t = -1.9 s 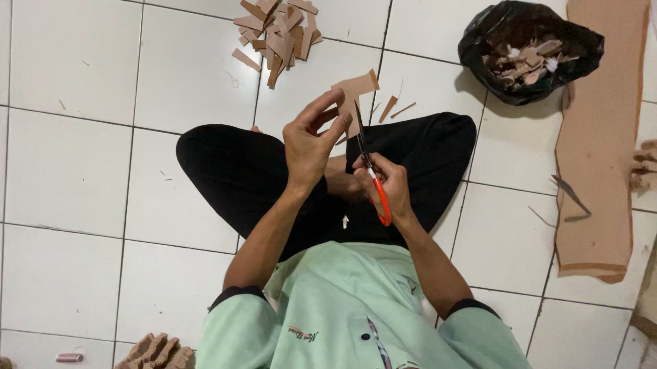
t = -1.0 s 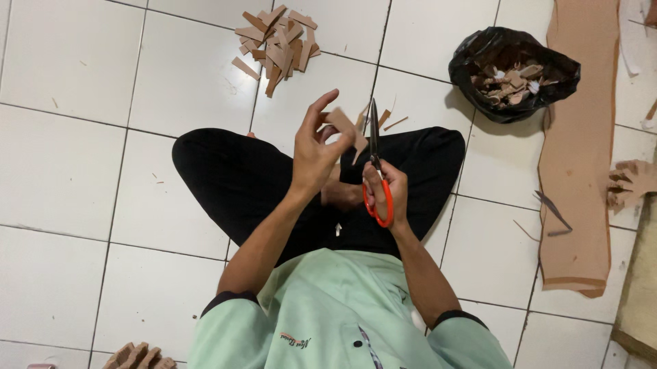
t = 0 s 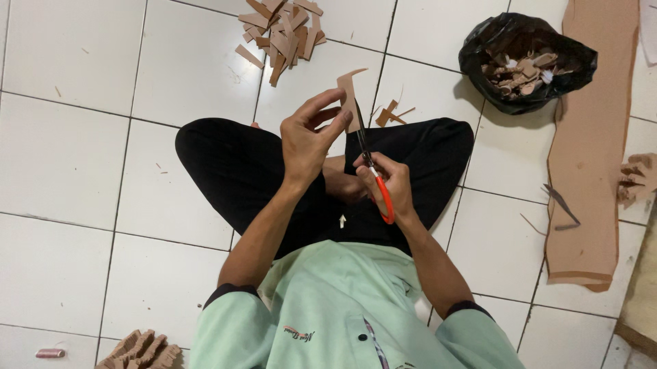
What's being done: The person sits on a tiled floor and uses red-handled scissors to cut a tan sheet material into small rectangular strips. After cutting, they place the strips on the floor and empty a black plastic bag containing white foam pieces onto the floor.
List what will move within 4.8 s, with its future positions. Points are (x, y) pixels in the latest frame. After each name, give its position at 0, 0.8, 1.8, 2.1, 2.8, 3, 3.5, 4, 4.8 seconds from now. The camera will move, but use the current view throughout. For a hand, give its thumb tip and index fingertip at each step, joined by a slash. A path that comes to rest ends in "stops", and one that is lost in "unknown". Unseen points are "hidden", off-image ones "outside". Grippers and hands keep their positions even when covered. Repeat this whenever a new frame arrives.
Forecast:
red-handled scissors: (373, 169) (382, 165) (381, 163) (378, 158) (396, 160) (392, 164) (398, 162) (400, 167) (391, 157)
tan sheet piece: (350, 100) (368, 122) hidden hidden hidden hidden hidden hidden hidden
small tan rectangular strip: (249, 56) (249, 56) (243, 53) (260, 44) (262, 44) (262, 44) (262, 44) (262, 44) (260, 23)
left hand: (348, 116)/(339, 92) (366, 136)/(365, 112) (265, 50)/(245, 41) (289, 56)/(273, 40) (367, 91)/(364, 67) (361, 65)/(350, 29) (354, 94)/(357, 81) (362, 120)/(367, 108) (291, 24)/outside
right hand: (358, 169)/(357, 169) (371, 168)/(370, 177) (370, 161)/(369, 173) (369, 158)/(370, 173) (388, 159)/(382, 174) (382, 163)/(378, 175) (389, 162)/(384, 175) (390, 167)/(385, 177) (381, 157)/(378, 172)

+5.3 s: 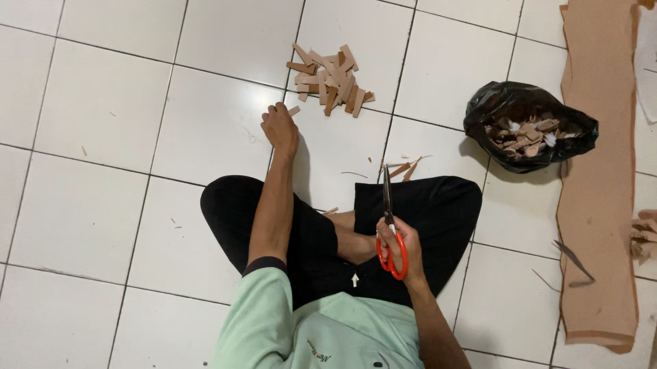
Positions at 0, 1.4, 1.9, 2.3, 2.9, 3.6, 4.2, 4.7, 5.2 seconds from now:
red-handled scissors: (389, 222) (481, 203) (505, 202) (418, 218) (480, 283) (451, 294) (591, 364) (433, 126) (365, 144)
left hand: (284, 114)/(283, 106) (357, 187)/(355, 180) (333, 178)/(332, 171) (366, 190)/(379, 173) (361, 194)/(364, 191) (377, 192)/(381, 185) (295, 154)/(282, 140) (320, 148)/(308, 129) (300, 136)/(272, 118)
right hand: (379, 222)/(378, 235) (473, 200)/(480, 188) (489, 201)/(503, 197) (412, 218)/(403, 213) (491, 283)/(462, 268) (449, 306)/(431, 281) (436, 247)/(416, 229) (420, 134)/(415, 134) (350, 150)/(350, 147)

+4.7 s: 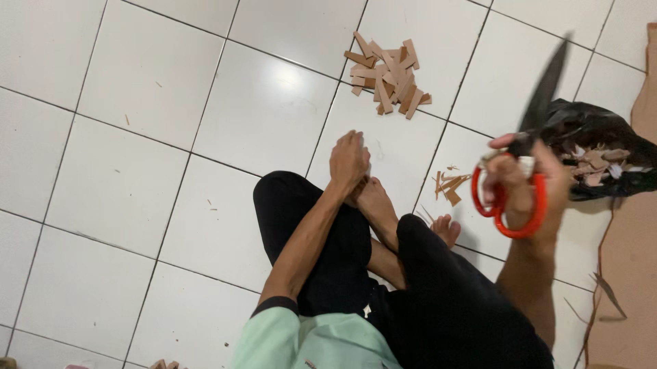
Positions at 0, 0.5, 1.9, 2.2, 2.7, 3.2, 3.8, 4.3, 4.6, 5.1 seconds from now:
red-handled scissors: (521, 152) (430, 152) (454, 172) (453, 171) (455, 172) (445, 179) (437, 183) (462, 191) (492, 198) (519, 191)
left hand: (366, 146)/(355, 124) (345, 131)/(320, 108) (409, 68)/(393, 31) (408, 125)/(383, 93) (420, 195)/(421, 180) (370, 174)/(365, 165) (369, 177)/(359, 165) (365, 172)/(352, 165) (368, 174)/(355, 161) (371, 172)/(362, 166)
right hand: (507, 159)/(496, 155) (413, 160)/(411, 155) (431, 182)/(427, 177) (430, 178)/(427, 174) (431, 173)/(426, 166) (424, 175)/(419, 172) (421, 174)/(420, 172) (450, 177)/(462, 173) (475, 182)/(495, 182) (498, 178)/(519, 175)

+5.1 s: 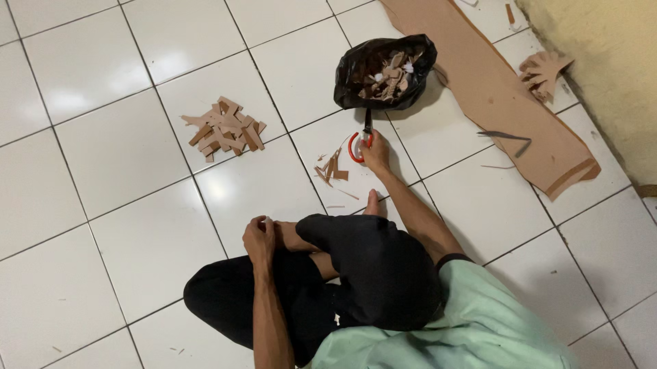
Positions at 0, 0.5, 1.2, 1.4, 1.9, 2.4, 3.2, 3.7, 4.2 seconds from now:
black plastic bag: (384, 73) (384, 73) (384, 73) (384, 73) (384, 73) (387, 70) (369, 91) (368, 93) (387, 81)
branched tan offcut: (332, 169) (332, 169) (376, 195) (384, 193) (403, 189) stops
left hand: (269, 213)/(263, 214) (264, 212)/(259, 212) (262, 208)/(257, 205) (256, 212)/(251, 209) (314, 201)/(309, 194) (365, 86)/(360, 76) (329, 99)/(307, 55) (337, 118)/(325, 77) (341, 98)/(336, 80)
right hand: (353, 137)/(365, 122) (352, 147)/(365, 131) (359, 181)/(360, 179) (383, 177)/(387, 170) (404, 167)/(407, 156) (367, 105)/(368, 96) (356, 120)/(362, 87) (353, 105)/(344, 78) (379, 87)/(383, 68)

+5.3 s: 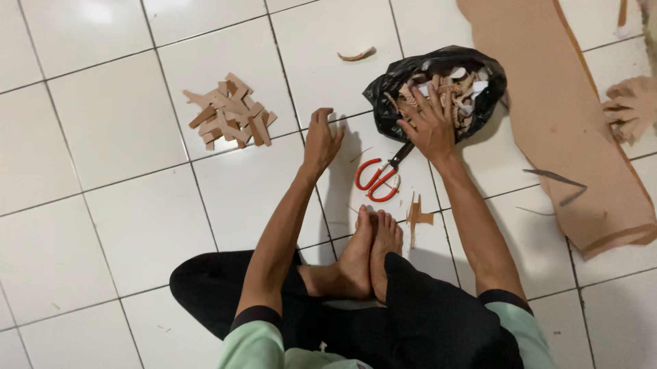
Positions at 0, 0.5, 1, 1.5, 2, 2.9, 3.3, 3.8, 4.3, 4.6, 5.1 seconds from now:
red-handled scissors: (390, 168) (390, 168) (390, 168) (390, 168) (390, 168) (312, 186) (306, 184) (309, 179) (312, 182) (320, 218) (312, 223)
black plastic bag: (435, 94) (461, 85) (468, 81) (467, 83) (466, 89) stops
curved tan piece: (357, 55) (357, 55) (422, 71) hidden hidden hidden hidden hidden hidden hidden hidden
left hand: (347, 122)/(333, 100) (411, 40)/(407, 23) (427, 93)/(434, 86) (437, 82)/(427, 71) (396, 144)/(378, 123) (321, 196)/(299, 176) (315, 195)/(288, 172) (329, 220)/(321, 199) (303, 198)/(295, 186) (318, 201)/(325, 197) (312, 206)/(312, 198)
right hand: (392, 119)/(396, 98) (442, 90)/(442, 83) (477, 134)/(475, 132) (527, 80)/(531, 74) (435, 185)/(462, 171) (357, 173)/(354, 152) (406, 175)/(413, 166) (330, 209)/(329, 193) (321, 197)/(320, 161) (309, 226)/(314, 211) (307, 236)/(311, 217)

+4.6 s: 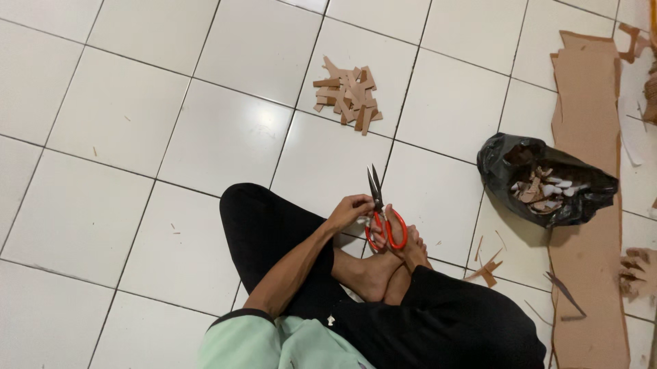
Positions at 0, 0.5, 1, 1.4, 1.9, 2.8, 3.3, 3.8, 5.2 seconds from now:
red-handled scissors: (380, 212) (376, 209) (376, 216) (374, 215) (367, 214) (422, 239) (416, 244) stops
bunch of tan and white foam pieces: hidden hidden hidden hidden hidden hidden hidden (571, 192) (433, 167)
left hand: (380, 200)/(384, 201) (375, 200)/(375, 195) (376, 204)/(373, 200) (375, 207)/(372, 199) (373, 212)/(369, 202) (507, 181)/(511, 171) (518, 165)/(556, 127) (509, 163)/(532, 123) (426, 167)/(426, 145)
right hand: (362, 215)/(365, 208) (360, 221)/(365, 209) (342, 213)/(348, 201) (342, 207)/(348, 195) (345, 214)/(350, 202) (431, 245)/(437, 242) (516, 178)/(536, 154) (569, 183)/(577, 180) (438, 188)/(444, 177)

